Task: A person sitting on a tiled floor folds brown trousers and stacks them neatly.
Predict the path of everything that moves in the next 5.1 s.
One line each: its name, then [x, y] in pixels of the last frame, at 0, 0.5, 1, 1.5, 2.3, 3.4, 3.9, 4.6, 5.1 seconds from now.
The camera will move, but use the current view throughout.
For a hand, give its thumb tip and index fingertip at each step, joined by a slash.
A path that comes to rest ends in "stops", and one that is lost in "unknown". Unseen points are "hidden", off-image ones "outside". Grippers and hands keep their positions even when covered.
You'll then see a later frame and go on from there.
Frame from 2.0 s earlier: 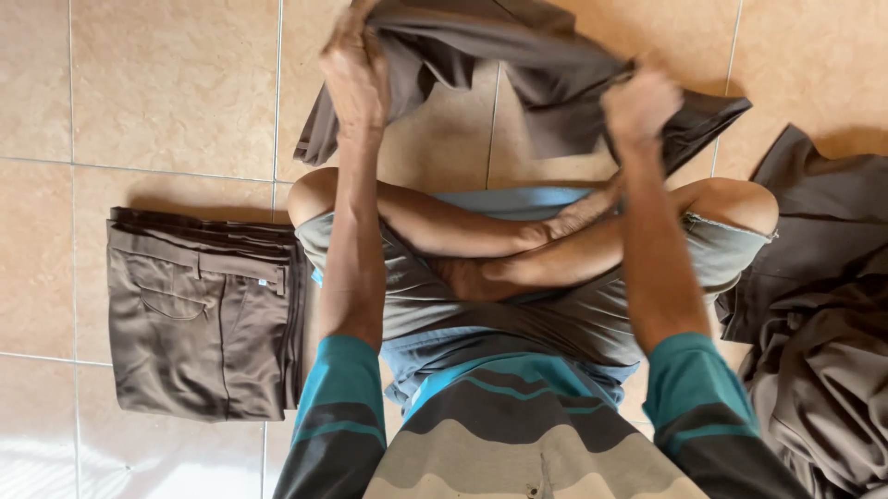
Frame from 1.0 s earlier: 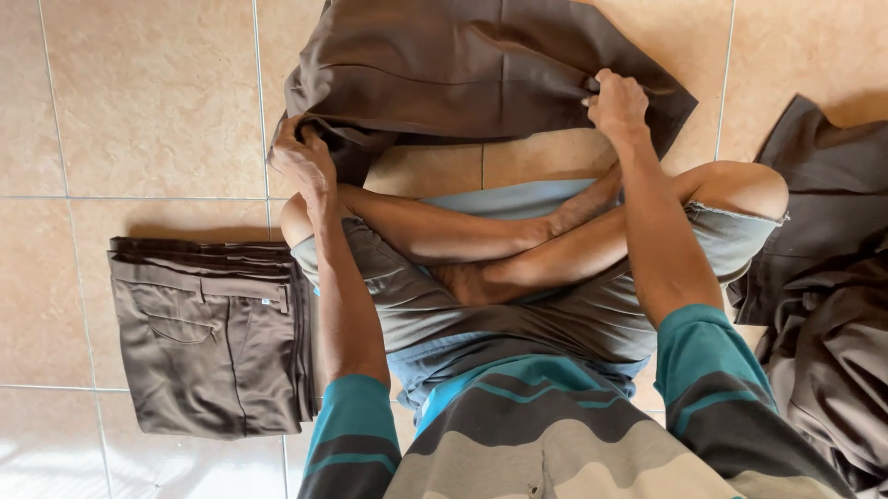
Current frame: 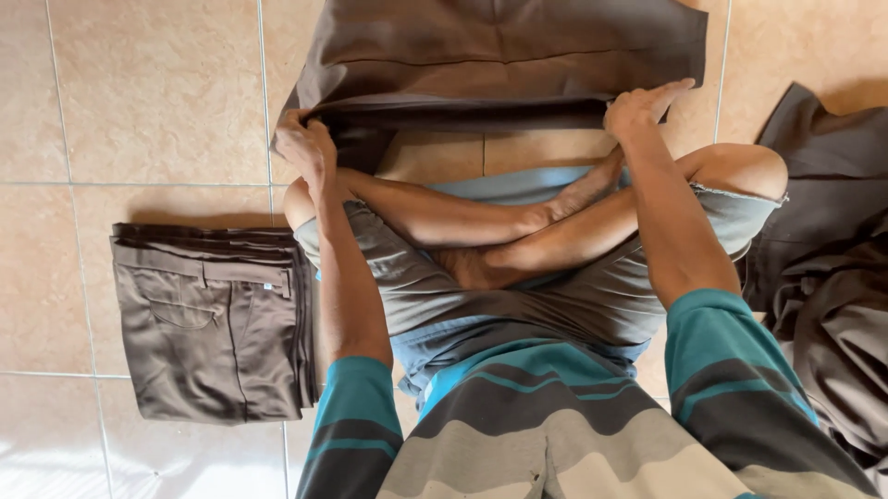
brown trousers: [479, 62] [469, 77] [464, 74] [467, 82] [467, 81] [467, 98] [460, 100] stops
left hand: [306, 131]/[315, 116] [317, 119]/[315, 111] [311, 120]/[313, 112] [316, 132]/[322, 124] [327, 126]/[325, 115] [319, 121]/[328, 116] [314, 125]/[325, 122] [314, 127]/[322, 118] [302, 121]/[315, 114]
right hand: [616, 109]/[642, 106] [565, 62]/[588, 21] [587, 92]/[585, 77] [506, 157]/[499, 138] [513, 145]/[514, 138] [525, 126]/[515, 105] [529, 122]/[522, 109] [578, 72]/[571, 63] [592, 60]/[581, 53]

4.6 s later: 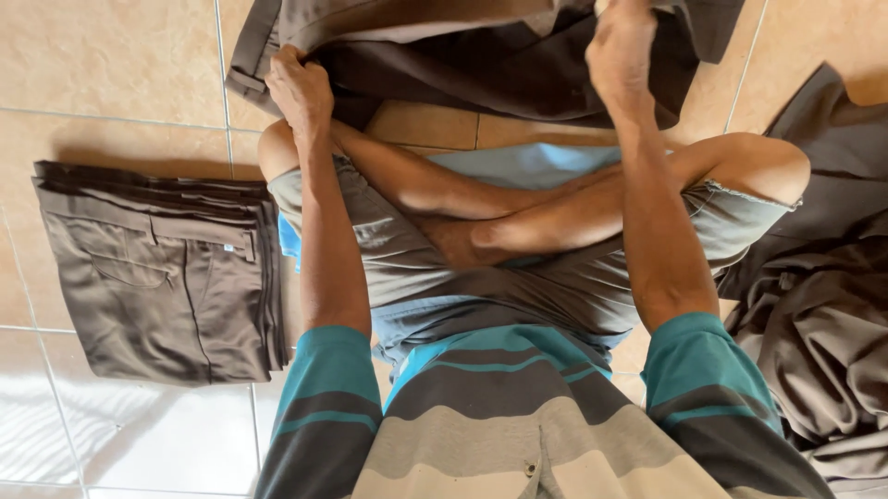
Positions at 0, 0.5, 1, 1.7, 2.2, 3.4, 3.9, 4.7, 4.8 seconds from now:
brown trousers: [472, 53] [468, 50] [470, 43] [402, 38] [342, 38] [356, 63] [353, 50] [388, 61] [394, 60]
left hand: [300, 73]/[310, 62] [286, 64]/[301, 57] [302, 88]/[304, 70] [323, 115]/[311, 72] [359, 47]/[355, 35] [228, 41]/[254, 59] [413, 66]/[397, 12] [378, 21]/outside [384, 31]/[314, 6]
right hand: [609, 32]/[604, 21] [625, 19]/[614, 9] [603, 92]/[597, 74] [603, 70]/[629, 65] [514, 66]/[519, 39] [567, 52]/[595, 36] [636, 50]/[646, 34] [565, 136]/[594, 122] [554, 139]/[589, 123]

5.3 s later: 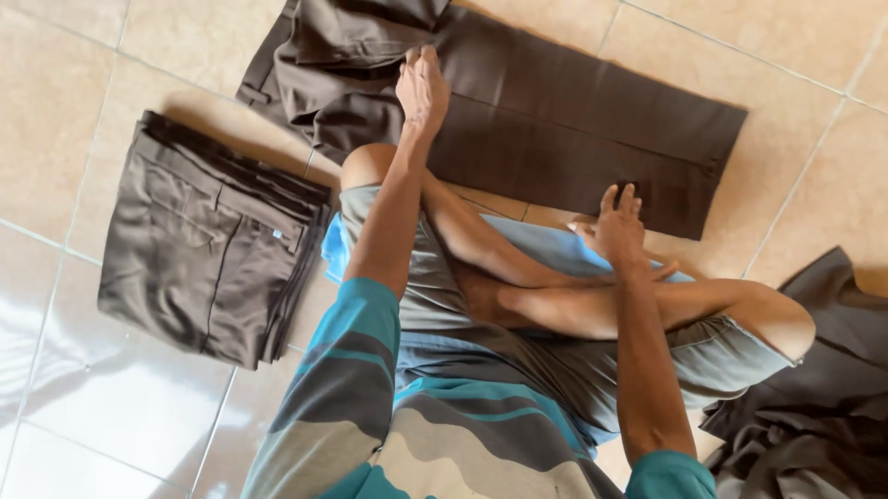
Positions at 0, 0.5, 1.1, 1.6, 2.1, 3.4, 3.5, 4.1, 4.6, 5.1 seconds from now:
brown trousers: [465, 108] [465, 106] [477, 108] [484, 102] [486, 95] [518, 107] [516, 100] [512, 99] [525, 109] [514, 105]
left hand: [433, 73]/[432, 60] [412, 43]/[417, 26] [588, 195]/[588, 186] [452, 133]/[451, 123] [474, 149]/[485, 120] [607, 193]/[632, 181] [604, 202]/[629, 188] [597, 214]/[612, 203] [570, 203]/[590, 187] [556, 196]/[573, 177]
right hand: [572, 224]/[615, 188] [573, 220]/[612, 186] [596, 184]/[627, 176] [596, 209]/[597, 202] [749, 132]/[709, 153] [721, 134]/[672, 160] [704, 133]/[670, 165] [604, 172]/[654, 147] [624, 164]/[657, 124] [719, 161]/[734, 167]

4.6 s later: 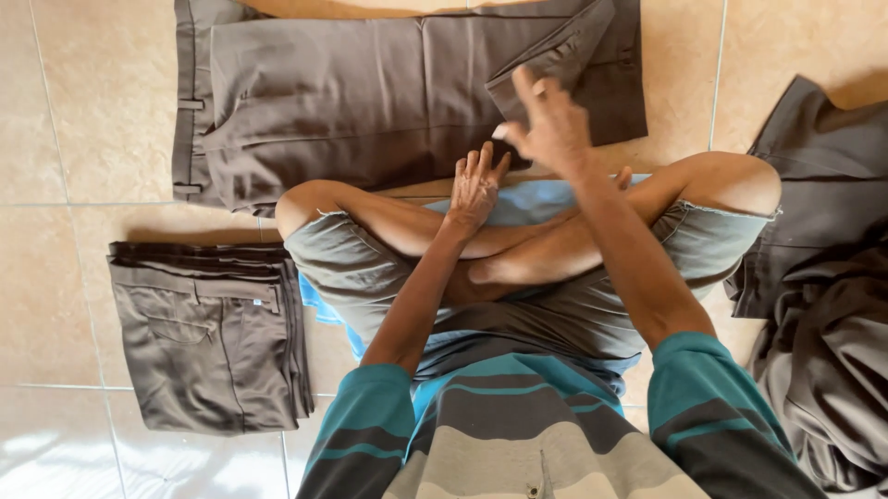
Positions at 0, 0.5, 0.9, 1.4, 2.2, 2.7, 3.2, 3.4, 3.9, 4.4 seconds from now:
brown trousers: [405, 104] [396, 104] [404, 100] [409, 95] [399, 92] [393, 94] [398, 98] [394, 98] [356, 117] [360, 115]
left hand: [492, 171]/[504, 148] [476, 170]/[482, 146] [465, 169]/[468, 163] [417, 131]/[420, 117] [435, 147]/[407, 115] [411, 129]/[374, 104] [449, 103]/[417, 68] [440, 100]/[411, 74] [470, 122]/[468, 123] [528, 122]/[510, 120]
right hand: [520, 114]/[528, 64] [611, 70]/[629, 69] [643, 66]/[637, 64] outside/[657, 4] [638, 80]/[648, 83] [623, 93]/[641, 98] [636, 89]/[648, 105] [628, 80]/[641, 82] [545, 106]/[566, 93] [574, 105]/[591, 120]

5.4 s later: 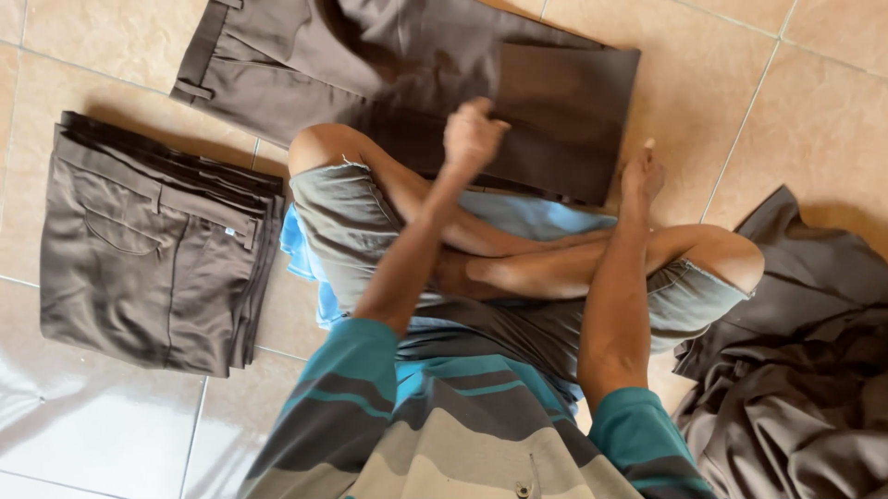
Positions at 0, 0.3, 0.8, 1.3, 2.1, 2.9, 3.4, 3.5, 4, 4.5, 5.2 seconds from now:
brown trousers: [423, 86] [415, 80] [466, 88] [470, 79] [475, 88] [549, 100] [468, 78] [465, 79] [488, 81] [514, 84] [512, 80]
left hand: [500, 129]/[489, 116] [412, 115]/[397, 103] [476, 119]/[462, 113] [460, 99]/[454, 91] [471, 117]/[476, 95] [531, 132]/[524, 121] [492, 148]/[511, 147] [482, 150]/[500, 148] [511, 167]/[514, 175] [473, 159]/[449, 113] [445, 121]/[431, 109]
right hand: [644, 145]/[632, 161] [568, 117]/[580, 125] [636, 138]/[659, 151] [633, 140]/[639, 153] [646, 139]/[651, 156] [772, 97]/[777, 117] [478, 18]/[467, 20] [505, 58]/[511, 61] [565, 134]/[575, 140] [561, 83]/[582, 54] [556, 89]/[592, 64]

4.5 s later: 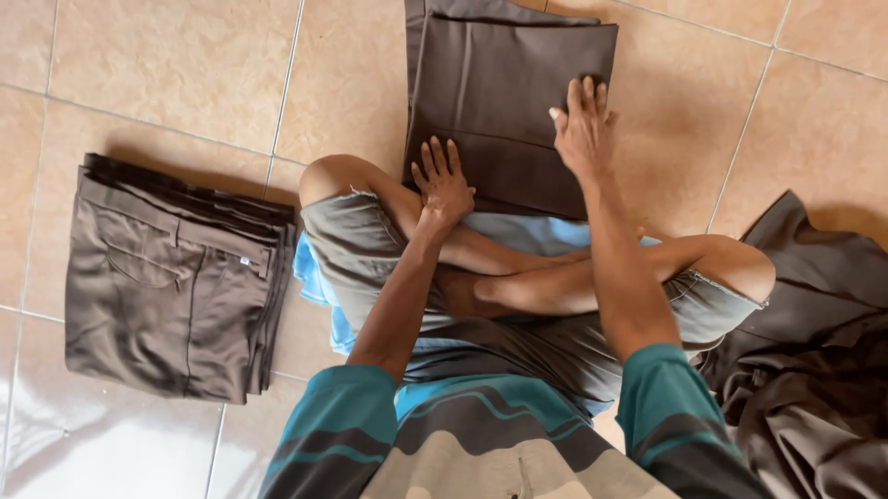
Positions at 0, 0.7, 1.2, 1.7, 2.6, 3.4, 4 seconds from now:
brown trousers: [511, 111] [509, 108] [506, 98] [418, 55] [549, 88] [542, 91] [559, 89]
left hand: [473, 186]/[447, 143] [444, 151]/[429, 141] [429, 115]/[409, 94] unknown
right hand: [558, 110]/[577, 81] [553, 116]/[588, 91] [551, 139]/[586, 114] [616, 23]/outside [594, 142]/[617, 147] [575, 161]/[583, 167] [609, 151]/[634, 143]

